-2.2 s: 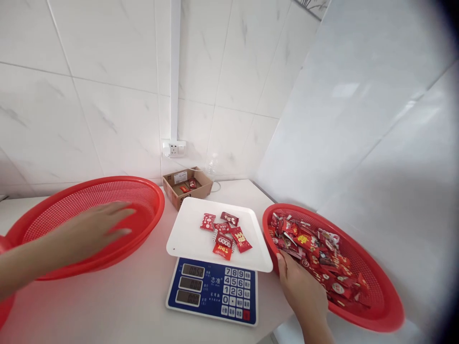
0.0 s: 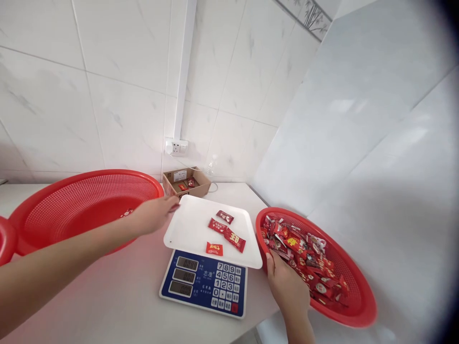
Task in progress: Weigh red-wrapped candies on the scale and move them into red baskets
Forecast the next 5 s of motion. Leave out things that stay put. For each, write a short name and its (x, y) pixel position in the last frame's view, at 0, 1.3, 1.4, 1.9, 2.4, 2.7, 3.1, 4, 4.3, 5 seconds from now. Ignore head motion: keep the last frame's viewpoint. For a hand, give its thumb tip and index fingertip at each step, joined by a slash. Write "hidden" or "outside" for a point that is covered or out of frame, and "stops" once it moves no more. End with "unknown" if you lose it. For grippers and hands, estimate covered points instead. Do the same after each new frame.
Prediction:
dark red candy with small white print: (217, 226) (217, 226) (217, 226) (219, 229) (138, 205) (116, 218) stops
dark red candy with white emblem: (225, 217) (225, 217) (225, 217) (225, 217) (225, 217) (225, 217) (222, 211) (95, 213) stops
long red candy with cream lettering: (235, 239) (235, 239) (235, 239) (235, 239) (235, 239) (235, 239) (235, 239) (240, 244) (219, 231) (92, 201)

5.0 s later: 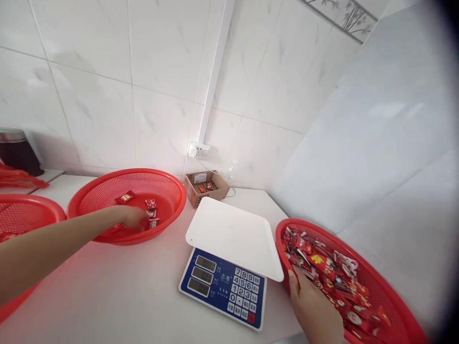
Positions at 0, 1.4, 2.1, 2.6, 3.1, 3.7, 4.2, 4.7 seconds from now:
dark red candy with white emblem: hidden (300, 257) (232, 226) stops
large red and yellow candy packet: hidden hidden hidden hidden (298, 229) (250, 237) (245, 240) (249, 241)
small dark red candy: hidden hidden hidden hidden hidden hidden (252, 234) (242, 222)
right hand: (292, 273)/(293, 268) (296, 252)/(294, 249) (295, 241)/(301, 229) (331, 265)/(325, 253) (298, 236)/(295, 229) (260, 246)/(254, 235) (248, 247)/(244, 253) (257, 218)/(250, 215)

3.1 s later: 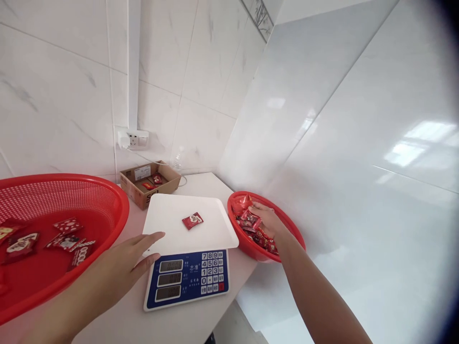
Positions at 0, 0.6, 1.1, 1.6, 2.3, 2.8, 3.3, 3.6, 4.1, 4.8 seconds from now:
large red and yellow candy packet: (244, 203) (210, 224) (206, 229) (210, 228) stops
small dark red candy: hidden hidden (211, 220) (198, 211) stops
dark red candy with white emblem: hidden hidden hidden hidden hidden hidden hidden hidden (243, 222) (228, 219)
right hand: (244, 209)/(241, 203) (220, 229)/(212, 221) (209, 233)/(206, 241) (212, 204)/(206, 203) (248, 235)/(242, 224) (246, 227)/(242, 226) (254, 216)/(251, 215) (250, 228)/(246, 216) (247, 225)/(245, 223) (238, 218)/(234, 218)

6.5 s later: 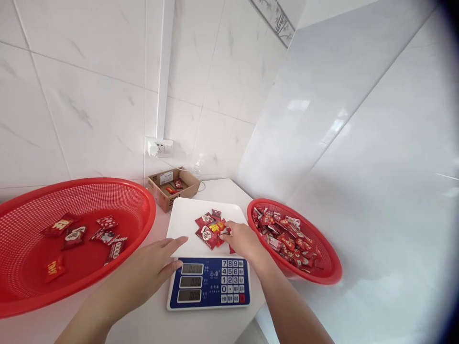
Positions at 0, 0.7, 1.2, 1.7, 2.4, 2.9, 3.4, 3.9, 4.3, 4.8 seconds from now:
dark red candy with white emblem: (229, 239) (237, 225) (233, 226) stops
left hand: (178, 257)/(186, 237) (177, 257)/(185, 236) (177, 257)/(186, 236) (177, 257)/(185, 237) (171, 245)/(175, 227) stops
right hand: (222, 235)/(223, 227) (235, 224)/(234, 206) (231, 221)/(227, 212) unknown

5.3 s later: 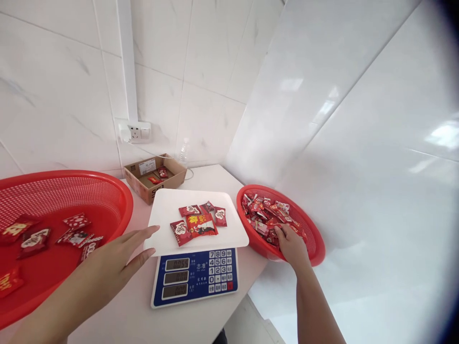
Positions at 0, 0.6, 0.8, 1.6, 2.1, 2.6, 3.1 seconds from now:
right hand: (277, 226)/(274, 226) (275, 225)/(276, 225) (273, 227)/(273, 228) (281, 226)/(274, 221) (279, 226)/(276, 224) (261, 221)/(254, 216) (273, 220)/(273, 218)

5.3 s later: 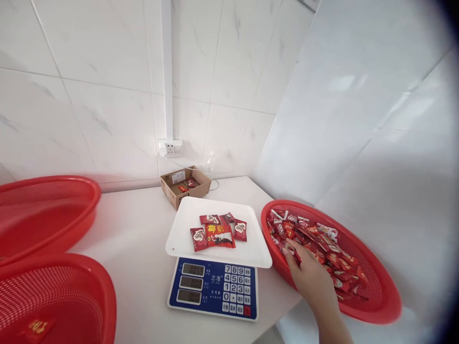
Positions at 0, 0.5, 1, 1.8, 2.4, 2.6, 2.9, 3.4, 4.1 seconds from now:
dark red candy with white emblem: (209, 220) (209, 220) (209, 220) (209, 220) (209, 220) (209, 220) (214, 219) (189, 206) (154, 210)
large red and yellow candy packet: (219, 235) (219, 235) (219, 235) (222, 236) (162, 227) (139, 224) stops
dark red candy with white emblem: (199, 238) (199, 238) (199, 238) (199, 238) (199, 238) (199, 238) (202, 242) (170, 233) (115, 246)
red plastic mesh basket: (39, 218) (66, 222) (94, 226) stops

